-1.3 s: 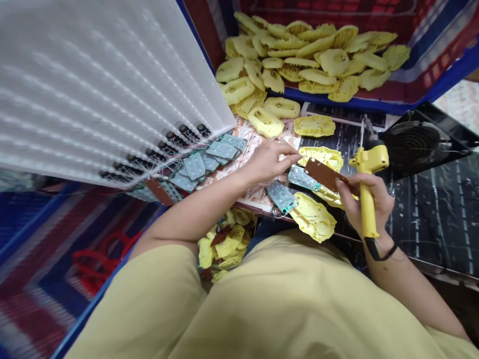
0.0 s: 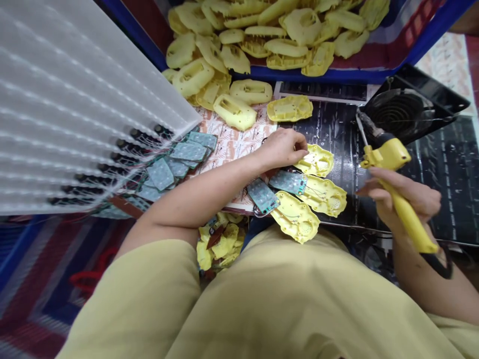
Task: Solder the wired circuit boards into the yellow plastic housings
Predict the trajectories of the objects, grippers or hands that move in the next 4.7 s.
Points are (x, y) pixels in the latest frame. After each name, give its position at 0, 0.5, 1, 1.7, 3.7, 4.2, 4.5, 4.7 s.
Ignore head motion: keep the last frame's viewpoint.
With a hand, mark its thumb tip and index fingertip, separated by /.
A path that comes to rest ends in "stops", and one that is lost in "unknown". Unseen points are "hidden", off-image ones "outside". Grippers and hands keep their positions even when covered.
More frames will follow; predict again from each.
yellow soldering gun: (394, 177) (384, 200) (368, 202) (384, 202) (379, 187) (382, 185) (392, 182) (388, 186)
right hand: (364, 190)/(366, 171) (364, 198)/(377, 185) (346, 202)/(355, 208) (361, 197)/(370, 203) (356, 189)/(368, 189) (359, 189)/(367, 185) (367, 190)/(379, 183) (369, 188)/(376, 181)

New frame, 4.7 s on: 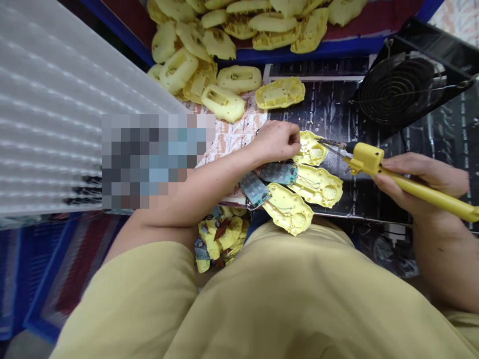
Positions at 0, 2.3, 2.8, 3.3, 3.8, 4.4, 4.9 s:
yellow soldering gun: (389, 173) hidden (369, 146) (355, 155) (362, 162) (350, 168) (342, 172)
yellow plastic housing: (280, 93) (280, 93) (338, 152) (323, 175) (326, 174) (314, 182) (308, 185)
yellow plastic housing: (223, 103) (229, 96) (254, 154) (259, 166) (259, 166) (260, 167) (283, 104)
yellow plastic housing: (239, 79) (234, 72) (273, 110) (294, 95) (294, 120) (292, 150) (292, 150)
left hand: (293, 148)/(296, 148) (252, 104)/(256, 85) (299, 170)/(308, 154) (294, 98)/(301, 82) (287, 120)/(299, 104) (245, 179)/(266, 157) (277, 85)/(280, 87)

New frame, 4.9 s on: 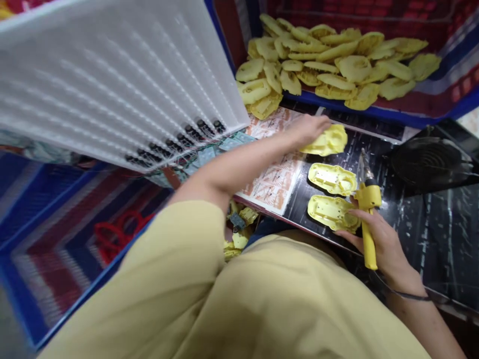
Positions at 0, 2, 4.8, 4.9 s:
yellow soldering gun: (368, 211) (386, 215) (385, 212) (384, 208)
white foam tray: (123, 82) hidden (164, 121) (164, 121)
yellow plastic housing: (326, 141) (327, 156) stops
right hand: (341, 229)/(347, 214) (356, 221)/(363, 204) (357, 212)/(357, 207) (359, 213)/(357, 210)

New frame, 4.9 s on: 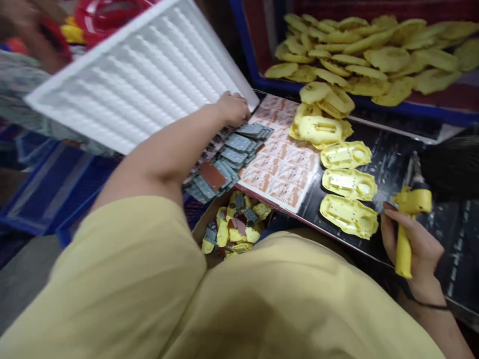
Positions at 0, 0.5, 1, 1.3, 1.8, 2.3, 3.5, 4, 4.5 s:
yellow soldering gun: (409, 214) (410, 215) (421, 208) (425, 221) (416, 231) (409, 228) (433, 301) (410, 286) (446, 298)
wired circuit board: hidden (268, 79) (382, 215) (393, 235) (391, 252) (338, 222) hidden hidden hidden
left hand: (245, 121)/(247, 123) (259, 64)/(244, 67) (355, 180)/(351, 185) (340, 206)/(365, 204) (352, 227)/(366, 236) (368, 175)/(355, 183) (332, 206)/(334, 210) stops
right hand: (379, 218)/(378, 214) (381, 216)/(381, 211) (373, 215)/(392, 207) (386, 218)/(401, 216) (377, 229)/(388, 225) (353, 242)/(374, 226) (399, 282)/(415, 280) (391, 279)/(392, 279) (404, 284)/(412, 282)

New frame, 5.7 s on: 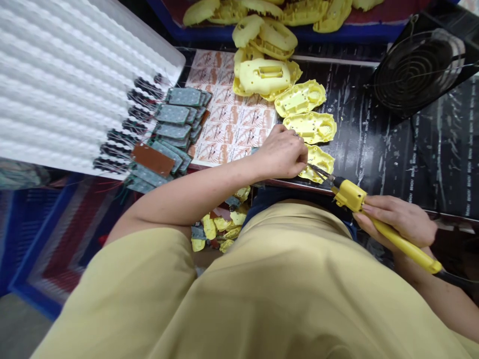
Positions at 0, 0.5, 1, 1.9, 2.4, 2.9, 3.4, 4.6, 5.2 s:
yellow soldering gun: (368, 209) (387, 207) (366, 136) (351, 122) (340, 123) (346, 121) (349, 108) (357, 133) (347, 118)
wired circuit board: (257, 153) (263, 157) (268, 162) stops
wired circuit board: (185, 97) (185, 97) (185, 97) (185, 97) (185, 97) (180, 61) (237, 81) (308, 145) hidden
yellow plastic housing: (311, 127) (311, 127) (311, 127) (311, 127) (308, 131) (309, 131) (301, 128) (308, 125) (314, 133)
left hand: (299, 163)/(298, 168) (297, 162)/(299, 167) (302, 161)/(303, 163) (172, 92)/(182, 94) (173, 79)/(183, 80) (184, 67)/(180, 67) (237, 81)/(227, 77) (299, 106)/(293, 115) (295, 127)/(303, 129)
right hand: (354, 212)/(355, 213) (365, 207)/(375, 200) (334, 147)/(335, 138) (329, 141)/(328, 131) (320, 142)/(322, 130) (326, 135)/(324, 128) (317, 139)/(319, 120) (315, 149)/(328, 146) (315, 150)/(322, 130)

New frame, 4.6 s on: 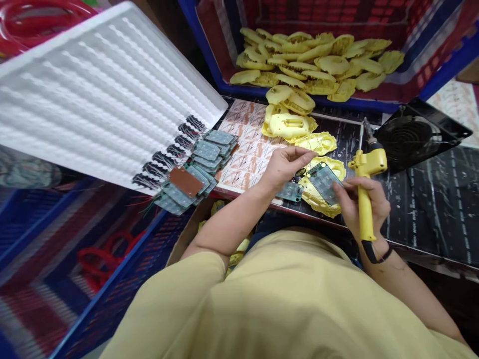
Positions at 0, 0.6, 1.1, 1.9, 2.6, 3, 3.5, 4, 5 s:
yellow soldering gun: (367, 179) (355, 163) (417, 212) (384, 221) (406, 221) (402, 220) (391, 226) (402, 226) (387, 225)
yellow plastic housing: (327, 168) (327, 172) (334, 181) stops
left hand: (322, 155)/(314, 158) (311, 165)/(317, 168) (320, 172)/(323, 175) (320, 173)/(321, 176) (322, 174)/(322, 177) (321, 174)/(321, 177) (320, 181)/(319, 184) stops
right hand: (333, 187)/(342, 186) (327, 186)/(333, 170) (388, 220)/(415, 186) (366, 219)/(376, 220) (381, 218)/(387, 220) (381, 217)/(398, 205) (369, 225)/(383, 222) (382, 225)/(384, 226) (365, 223)/(378, 227)

